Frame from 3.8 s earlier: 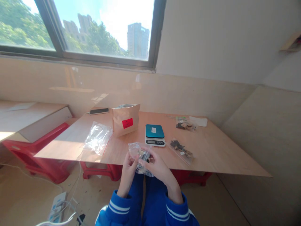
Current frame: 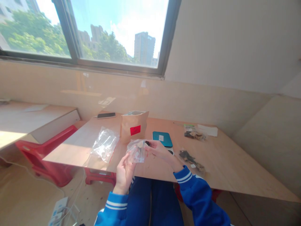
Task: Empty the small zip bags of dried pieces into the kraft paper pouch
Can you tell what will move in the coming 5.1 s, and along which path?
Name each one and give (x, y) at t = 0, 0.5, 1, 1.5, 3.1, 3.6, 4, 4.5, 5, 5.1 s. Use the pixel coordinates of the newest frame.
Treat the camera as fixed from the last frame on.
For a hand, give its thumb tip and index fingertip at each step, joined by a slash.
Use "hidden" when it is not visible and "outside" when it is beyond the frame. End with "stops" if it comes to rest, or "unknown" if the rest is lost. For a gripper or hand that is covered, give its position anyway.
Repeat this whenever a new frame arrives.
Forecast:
small clear zip bag: (136, 151) (133, 150) (128, 148) (122, 150) hidden hidden hidden (133, 153) (106, 142) (109, 139)
handful of dried pieces: (146, 144) (145, 145) (149, 138) (138, 108) (134, 110) hidden hidden hidden hidden hidden
left hand: (129, 155)/(132, 146) (127, 154)/(131, 145) (120, 157)/(122, 146) (111, 160)/(112, 149) unknown
right hand: (144, 147)/(138, 143) (140, 147)/(135, 145) (152, 134)/(147, 135) (138, 107)/(140, 108) (133, 107)/(138, 110) (132, 111)/(134, 116) (136, 110)/(136, 114) (141, 140)/(141, 138) (185, 164)/(185, 162) (188, 164)/(188, 165)

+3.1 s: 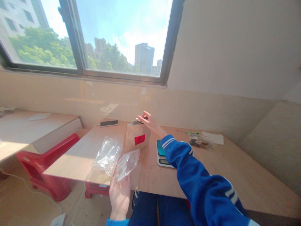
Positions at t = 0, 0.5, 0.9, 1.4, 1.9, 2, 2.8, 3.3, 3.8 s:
small clear zip bag: hidden hidden hidden (140, 167) (110, 154) (115, 151) (110, 150) (112, 160) (112, 160)
small clear zip bag: (204, 176) (204, 176) (204, 176) (204, 176) (200, 173) (201, 174) (205, 189) (190, 196) (181, 198)
right hand: (138, 117)/(143, 120) (137, 121)/(138, 126) (141, 119)/(141, 124) (147, 151)/(146, 149) (194, 176)/(193, 174) (197, 176)/(197, 178) (209, 175)/(202, 175) (181, 178)/(179, 181) (170, 184)/(166, 183)

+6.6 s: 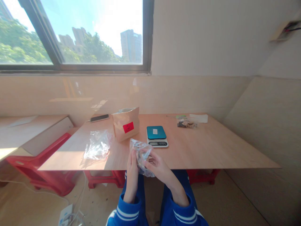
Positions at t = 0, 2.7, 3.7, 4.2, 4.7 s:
small clear zip bag: (142, 158) (129, 154) (128, 155) (125, 154) (123, 153)
handful of dried pieces: hidden (134, 152) (127, 140) (129, 134) (127, 103)
right hand: (142, 162)/(141, 151) (132, 157)/(124, 149) (132, 138)/(129, 135) (129, 134)/(128, 130) (127, 100)/(128, 97)

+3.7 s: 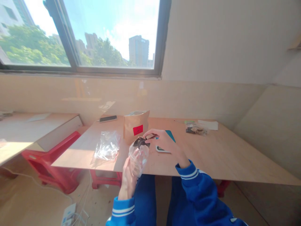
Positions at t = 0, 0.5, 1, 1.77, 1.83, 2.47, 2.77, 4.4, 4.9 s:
small clear zip bag: (138, 158) (136, 156) (133, 155) (134, 155) (135, 154) (143, 153) (145, 153) (141, 158) (124, 150)
handful of dried pieces: (141, 143) (142, 137) (139, 106) hidden hidden hidden hidden hidden hidden
right hand: (146, 141)/(143, 138) (143, 136)/(141, 132) (140, 103)/(141, 100) (135, 110)/(134, 113) (136, 113)/(134, 115) unknown

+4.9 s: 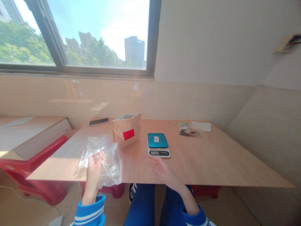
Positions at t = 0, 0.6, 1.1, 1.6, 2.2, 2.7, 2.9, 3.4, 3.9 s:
small clear zip bag: (111, 158) (98, 151) (95, 156) stops
small clear zip bag: (190, 133) (188, 131) (199, 130) (169, 174) (159, 179) (155, 181) (155, 177) (175, 173) (162, 183)
right hand: (152, 167)/(150, 156) (187, 134)/(185, 132) (201, 130)/(200, 129) (170, 158)/(168, 156) (153, 170)/(155, 170) (154, 174)/(153, 178) (159, 169)/(158, 174) (187, 162)/(184, 164) (169, 170)/(165, 162)

